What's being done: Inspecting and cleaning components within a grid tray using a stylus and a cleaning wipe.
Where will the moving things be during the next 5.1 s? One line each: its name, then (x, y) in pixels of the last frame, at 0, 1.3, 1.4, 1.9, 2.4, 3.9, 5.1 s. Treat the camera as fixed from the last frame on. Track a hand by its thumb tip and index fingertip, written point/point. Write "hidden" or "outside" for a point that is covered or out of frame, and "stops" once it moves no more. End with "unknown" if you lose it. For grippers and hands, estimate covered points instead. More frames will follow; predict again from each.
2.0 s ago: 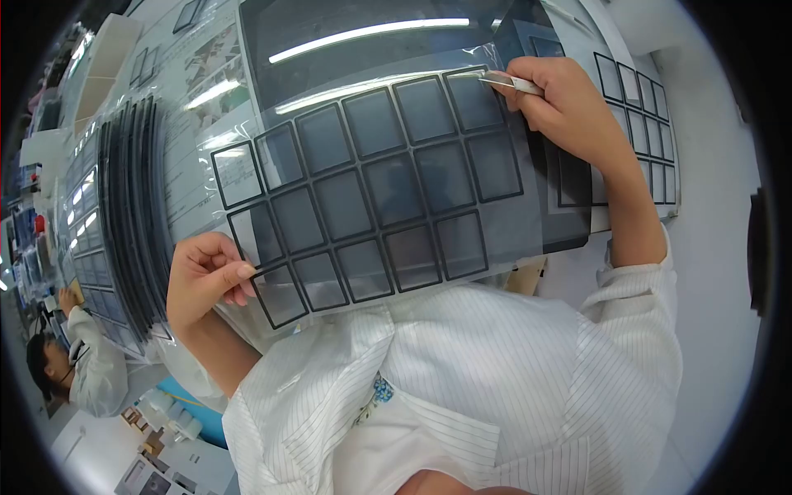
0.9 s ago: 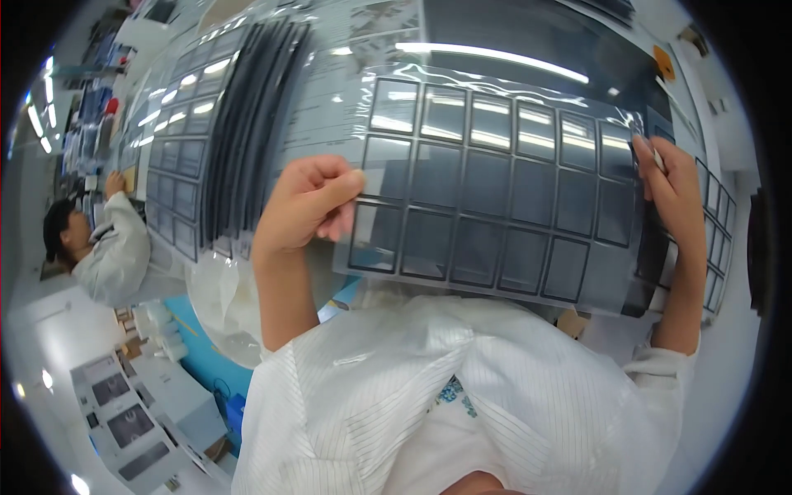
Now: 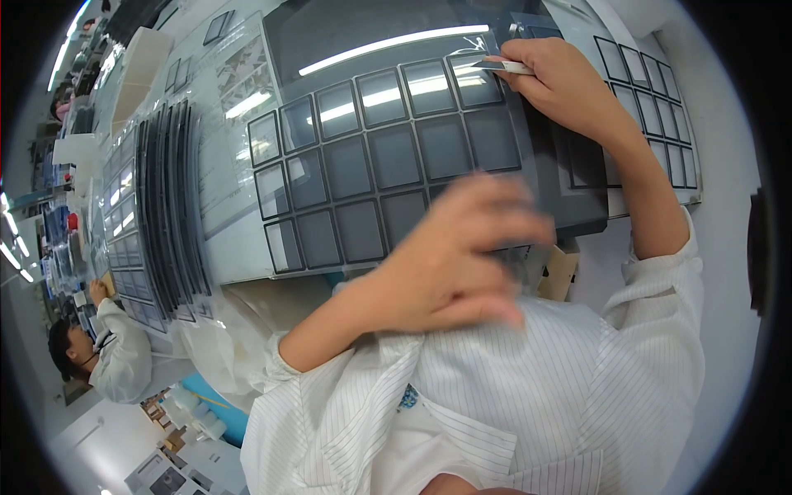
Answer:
clear sheet with black-framed panels: (377, 163) (378, 158) (367, 159) (332, 169) (340, 164) (371, 163) (392, 152)
white-handled blade stylus: (507, 67) (524, 31) (513, 31) (479, 158) hidden (505, 74) (499, 18)
left hand: (513, 312)/(506, 252) (523, 249)/(460, 135) (519, 236)/(447, 131) (351, 200)/(415, 171) (406, 207)/(406, 137) (487, 200)/(484, 148) (495, 236)/(485, 202)
right hand: (505, 66)/(519, 64) (488, 29)/(506, 73) (483, 37)/(487, 78) (488, 148)/(430, 127) (480, 84)/(459, 88) (484, 100)/(476, 76) (483, 50)/(488, 8)

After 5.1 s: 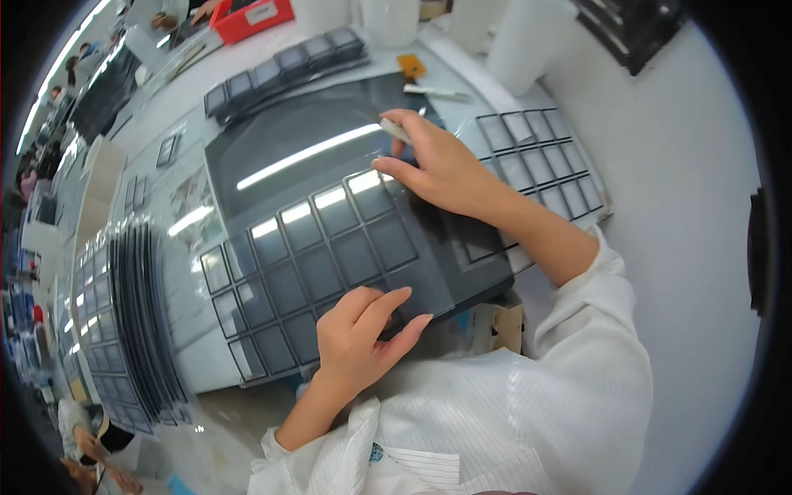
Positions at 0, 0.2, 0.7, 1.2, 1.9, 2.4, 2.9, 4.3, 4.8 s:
white-handled blade stylus: (396, 130) (384, 128) (382, 129) (380, 130) hidden hidden hidden hidden hidden
left hand: (419, 319)/(404, 295) (421, 313)/(412, 295) (423, 302)/(410, 296) (425, 299)/(414, 294) (406, 283)/(388, 283) (397, 294)/(385, 299) (448, 363)/(445, 360) (316, 311)/(309, 292) (340, 306)/(331, 290)
right hand: (386, 164)/(387, 121) (391, 151)/(387, 114) (391, 140)/(382, 123) (405, 154)/(384, 147) (392, 160)/(381, 141) (478, 340)/(478, 341) (504, 342)/(504, 339) (481, 369)/(482, 369) (492, 355)/(492, 353)

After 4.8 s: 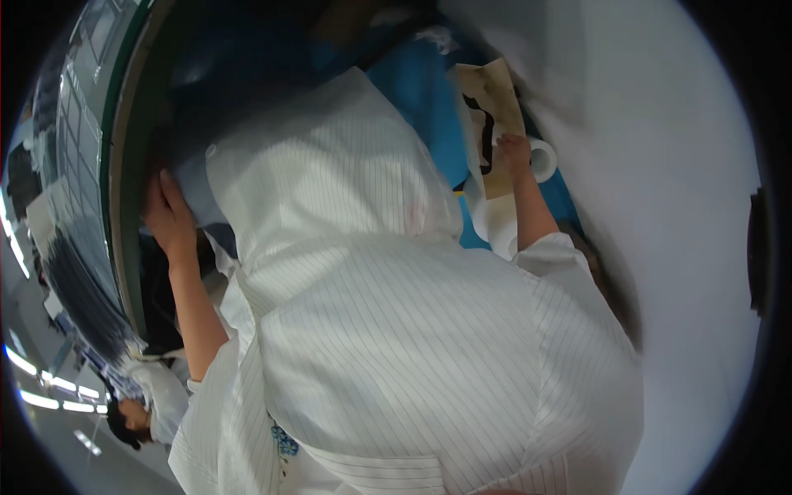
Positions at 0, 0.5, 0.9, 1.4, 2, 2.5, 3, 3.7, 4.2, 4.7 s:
white cleaning wipe: (495, 151) (407, 157) (166, 246) (84, 107) (107, 91) (122, 293) hidden hidden hidden hidden
left hand: (166, 174)/(161, 162) (304, 202)/(284, 144) (198, 261)/(200, 244) (117, 180)/(90, 167) (121, 179)/(99, 162) (119, 176)/(95, 161) (143, 240)/(123, 233) (161, 268)/(160, 258) (85, 267)/(86, 264) (94, 230)/(73, 246)
right hand: (495, 146)/(497, 144) (421, 125)/(416, 122) (171, 251)/(174, 226) (85, 117)/(73, 127) (96, 107)/(86, 107) (76, 148)/(72, 157) unknown

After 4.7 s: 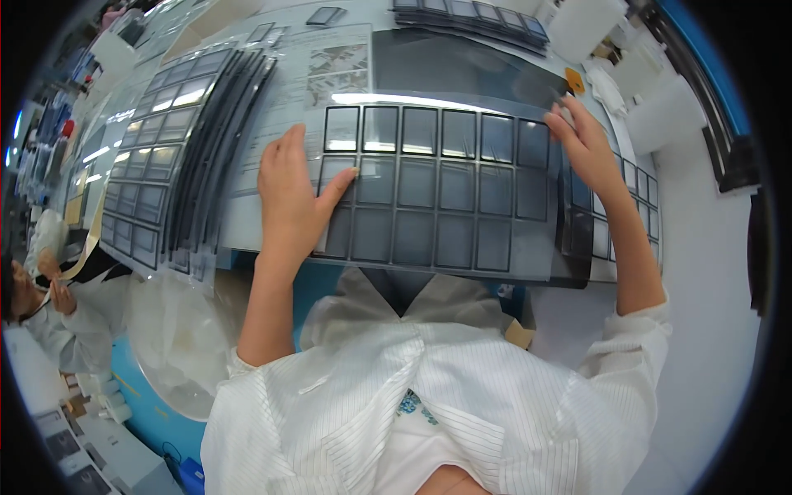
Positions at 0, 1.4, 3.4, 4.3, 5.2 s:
clear sheet with black-framed panels: (436, 186) (460, 229) (457, 222) (466, 226) (456, 224)
white-handled blade stylus: (564, 106) (586, 146) (578, 150) (577, 154) (558, 133)
left hand: (345, 172)/(300, 126) (365, 192)/(358, 197) (331, 192)/(337, 207) (459, 220)/(478, 180) (468, 212)/(471, 189)
right hand: (546, 120)/(554, 126) (576, 149)/(585, 179) (554, 153)/(556, 173) (553, 155)/(559, 162) (618, 66)/(622, 65)

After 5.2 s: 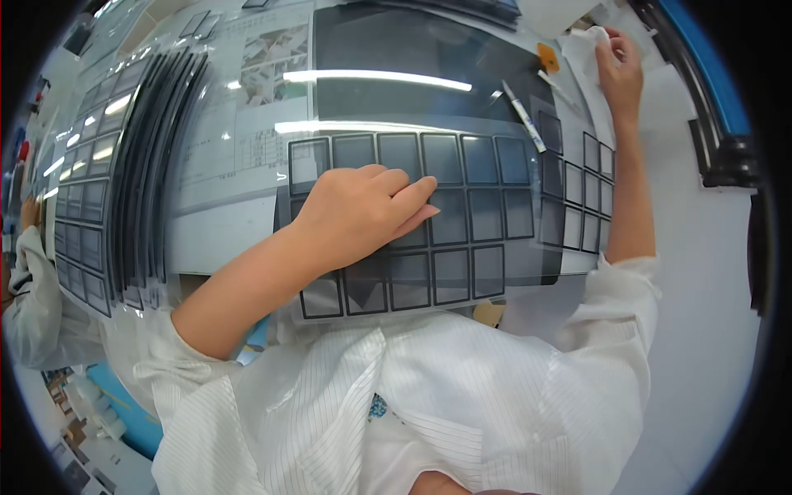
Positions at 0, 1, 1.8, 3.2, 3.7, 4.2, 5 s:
clear sheet with black-framed panels: (415, 220) (415, 220) (415, 220) (415, 220) (408, 216) (396, 219) (412, 207)
white-handled blade stylus: (525, 118) (525, 118) (525, 118) (509, 93) (532, 81) stops
white cleaning wipe: (584, 49) (441, 154) (444, 114) (580, 60) stops
left hand: (422, 209)/(424, 184) (421, 219)/(425, 203) (420, 219)/(424, 204) (412, 228)/(423, 199) (291, 289)/(305, 305) (245, 273)/(263, 303) (280, 254)/(292, 297)
right hand: (594, 41)/(599, 41) (450, 138)/(445, 125) (445, 164)/(440, 148) (518, 102)/(529, 102) (524, 124)/(533, 122) (527, 127)/(529, 137) (538, 117)/(536, 122)

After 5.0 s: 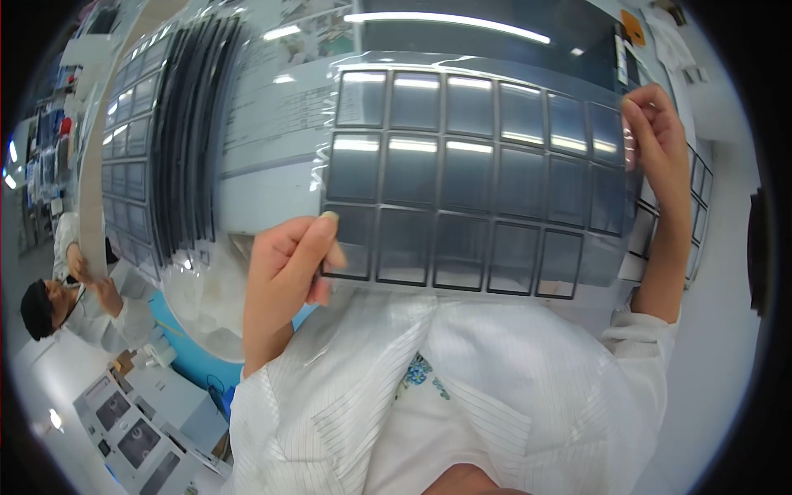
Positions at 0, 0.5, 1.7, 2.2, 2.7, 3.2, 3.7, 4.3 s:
clear sheet with black-framed panels: (476, 179) (470, 175) (479, 169) (484, 168) (483, 171) (484, 161) (443, 186) (425, 189)
white-handled blade stylus: (621, 59) (621, 59) (621, 59) (621, 59) (621, 59) (621, 59) (621, 59) (590, 38)
left hand: (326, 220)/(335, 263) (339, 217)/(348, 260) (302, 192)/(310, 241) (315, 193)/(322, 246) (331, 198)/(338, 256) (337, 198)/(339, 264) (307, 234)/(326, 264) (303, 239)/(318, 261)
right hand: (627, 103)/(624, 108) (629, 100)/(627, 108) (628, 96)/(631, 101) (625, 96)/(629, 99) (630, 96)/(627, 99) (639, 94)/(636, 100) (635, 54)/(638, 58) (602, 27)/(622, 38)

